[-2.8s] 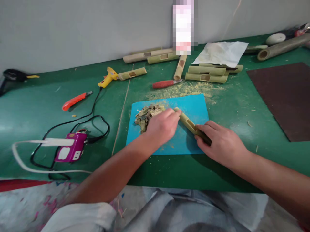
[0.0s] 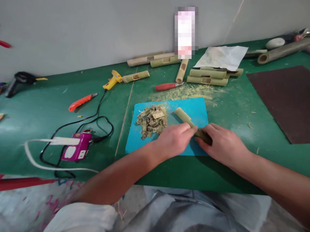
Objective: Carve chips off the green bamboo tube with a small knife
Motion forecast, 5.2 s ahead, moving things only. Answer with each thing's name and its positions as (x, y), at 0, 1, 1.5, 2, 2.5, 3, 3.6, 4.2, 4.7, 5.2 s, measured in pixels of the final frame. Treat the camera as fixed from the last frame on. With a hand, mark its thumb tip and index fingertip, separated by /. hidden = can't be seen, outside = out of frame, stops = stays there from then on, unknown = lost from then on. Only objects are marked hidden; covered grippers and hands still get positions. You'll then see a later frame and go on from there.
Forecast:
left hand: (187, 125)/(191, 121) (182, 118)/(184, 113) (181, 117)/(183, 112) (179, 115)/(181, 111) (178, 116)/(180, 111) (178, 113)/(180, 109) (180, 113)/(181, 108) (181, 117)/(184, 114) (179, 116)/(182, 113) (178, 115)/(181, 109)
right hand: (198, 137)/(204, 138) (199, 136)/(203, 136) (199, 135)/(202, 133) stops

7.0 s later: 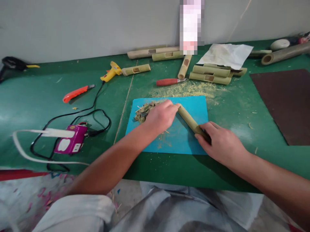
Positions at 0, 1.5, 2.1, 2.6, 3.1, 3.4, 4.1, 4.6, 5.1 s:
left hand: (181, 115)/(182, 113) (181, 116)/(182, 114) (181, 116)/(183, 114) (182, 120)/(185, 118) (181, 118)/(185, 115) (181, 117)/(182, 113) (181, 119)/(184, 115) (175, 113)/(177, 108) (177, 114)/(178, 110)

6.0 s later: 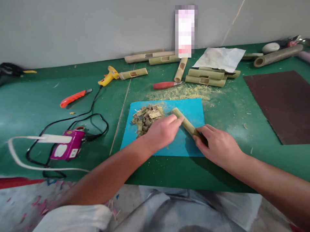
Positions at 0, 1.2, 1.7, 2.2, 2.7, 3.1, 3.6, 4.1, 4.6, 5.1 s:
left hand: (176, 119)/(179, 115) (176, 117)/(179, 113) (176, 117)/(178, 114) (173, 113)/(175, 110) (176, 116)/(178, 111) (177, 117)/(180, 113) stops

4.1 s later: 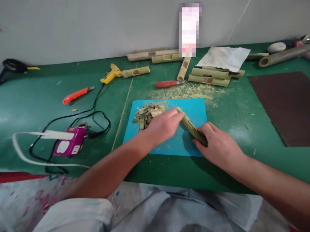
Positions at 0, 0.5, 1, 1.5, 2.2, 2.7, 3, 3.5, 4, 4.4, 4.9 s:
small metal knife blade: hidden hidden hidden hidden hidden (172, 106) (173, 108) (173, 108) (173, 111) (178, 114) (179, 113)
left hand: (180, 117)/(182, 114) (180, 117)/(183, 114) (180, 117)/(181, 114) (179, 116)/(180, 113) (180, 117)/(182, 114) (171, 107)/(175, 106) (170, 107)/(173, 108) (172, 109)/(173, 110) (173, 110)/(175, 110) (179, 115)/(181, 112) (177, 115)/(181, 110)

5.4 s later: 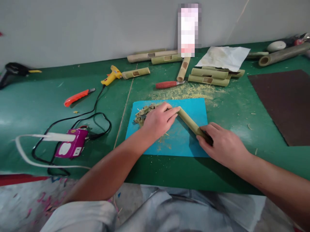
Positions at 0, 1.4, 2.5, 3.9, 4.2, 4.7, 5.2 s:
left hand: (176, 114)/(179, 108) (177, 114)/(180, 111) (178, 116)/(180, 113) (176, 114)/(176, 111) (177, 115)/(177, 114) (176, 115)/(177, 114) (172, 113)/(172, 113)

